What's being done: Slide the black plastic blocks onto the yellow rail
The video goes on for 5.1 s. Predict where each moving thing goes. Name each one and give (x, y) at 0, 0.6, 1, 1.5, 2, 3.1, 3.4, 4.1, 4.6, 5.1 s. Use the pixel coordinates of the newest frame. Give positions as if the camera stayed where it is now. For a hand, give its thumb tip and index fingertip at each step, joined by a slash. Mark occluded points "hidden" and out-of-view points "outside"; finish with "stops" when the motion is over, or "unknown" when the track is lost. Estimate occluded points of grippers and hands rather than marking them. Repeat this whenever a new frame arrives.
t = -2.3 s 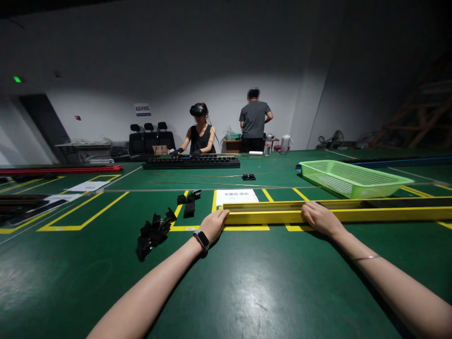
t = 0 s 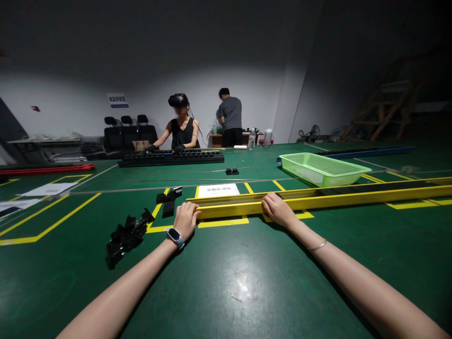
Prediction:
long yellow rail: (321, 199) (319, 198) (321, 199) (321, 198) (320, 198) (320, 198) (318, 199) (308, 201) stops
black plastic block: (168, 209) (168, 209) (168, 209) (168, 209) (168, 209) (168, 209) (168, 209) (171, 203) (175, 203) (175, 203)
left hand: (200, 211)/(200, 210) (199, 212)/(199, 212) (199, 212)/(199, 212) (199, 212)/(199, 212) (199, 212)/(199, 213) (199, 212)/(199, 211) (197, 209)/(198, 205) (176, 205)/(172, 198) (180, 205)/(175, 196) (180, 209)/(178, 196)
right hand: (264, 203)/(263, 206) (266, 203)/(266, 206) (273, 201)/(274, 205) (283, 199)/(282, 204) (288, 197)/(289, 201) (301, 192)/(302, 196) (301, 192)/(302, 196) (264, 206)/(265, 206) stops

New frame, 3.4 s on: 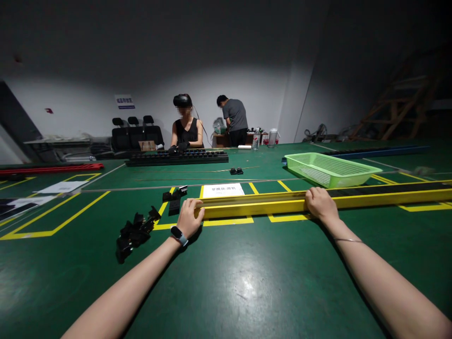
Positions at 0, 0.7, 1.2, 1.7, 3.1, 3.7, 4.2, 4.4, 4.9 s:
long yellow rail: (325, 200) (315, 201) stops
black plastic block: (174, 207) (176, 202) (180, 202) (181, 202) (186, 205) (186, 205) (189, 204) (193, 202) (194, 203)
left hand: (203, 208)/(203, 204) (182, 204)/(177, 197) (186, 204)/(181, 195) (185, 208)/(184, 195) (187, 212)/(189, 200) stops
right hand: (307, 193)/(309, 197) (269, 206)/(270, 206) stops

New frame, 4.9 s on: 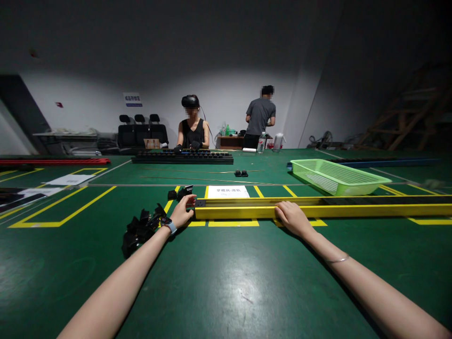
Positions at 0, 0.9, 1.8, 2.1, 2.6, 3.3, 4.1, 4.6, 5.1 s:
black plastic block: (200, 202) (200, 202) (207, 203) (208, 204) (207, 203) (217, 204) (224, 203) (229, 203) (232, 202)
left hand: (192, 211)/(197, 197) (190, 208)/(194, 200) (189, 211)/(200, 209) stops
right hand: (276, 210)/(276, 210) (276, 210)/(276, 210) (277, 210)/(275, 209) (263, 209)/(260, 205) (203, 216)/(201, 204) (212, 215)/(209, 206) (216, 215)/(216, 206) (221, 213)/(221, 206) (225, 213)/(225, 207)

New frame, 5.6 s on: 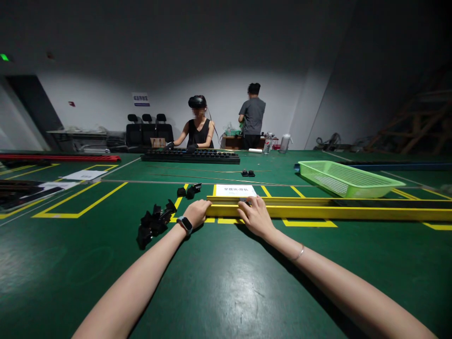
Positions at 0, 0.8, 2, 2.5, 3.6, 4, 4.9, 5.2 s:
black plastic block: (245, 201) (253, 200) (264, 201) (270, 202) (280, 202) (288, 201) (300, 202) (305, 202)
right hand: (240, 210)/(239, 205) (248, 211)/(246, 204) (259, 211)/(258, 204) (265, 211)/(264, 204) (281, 211)/(277, 204) (290, 212)/(285, 203) (304, 214)/(298, 203) (310, 215)/(302, 203)

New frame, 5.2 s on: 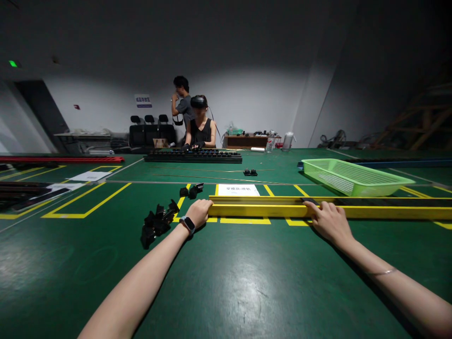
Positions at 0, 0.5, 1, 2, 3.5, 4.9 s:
black plastic block: (309, 201) (318, 201) (326, 200) hidden hidden hidden
black plastic block: (193, 192) (193, 192) (193, 192) (192, 191) (197, 200) (204, 201)
left hand: (206, 210)/(212, 207) (206, 210)/(212, 207) (205, 210)/(212, 207) (198, 203)/(204, 199) (201, 202)/(199, 195) (202, 197)/(204, 194)
right hand: (314, 214)/(306, 202) (324, 214)/(317, 203) (332, 215)/(325, 203) (322, 209)/(322, 200) (258, 216)/(253, 203) (258, 213)/(253, 205)

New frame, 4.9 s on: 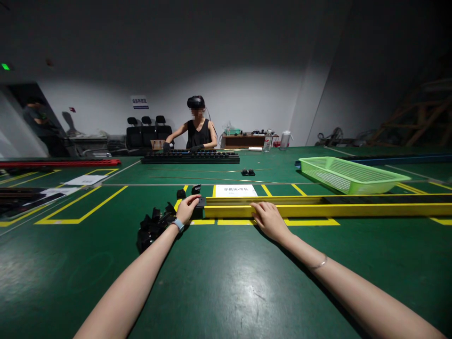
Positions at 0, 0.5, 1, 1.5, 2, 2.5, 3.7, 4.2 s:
black plastic block: (201, 202) (202, 202) (201, 203) (202, 202) (205, 201) (209, 201) (218, 201) (215, 203)
left hand: (199, 199)/(201, 196) (200, 199)/(200, 198) (199, 199)/(201, 197) (199, 199)/(201, 198) (200, 200)/(203, 199) (201, 201)/(204, 201) (207, 208)/(213, 203) (207, 209)/(209, 210)
right hand: (255, 214)/(250, 205) (255, 214)/(250, 205) (255, 214)/(250, 205) (255, 215)/(251, 205) (255, 215)/(251, 205) (255, 215)/(251, 205) (241, 217)/(233, 206) (208, 222)/(203, 206)

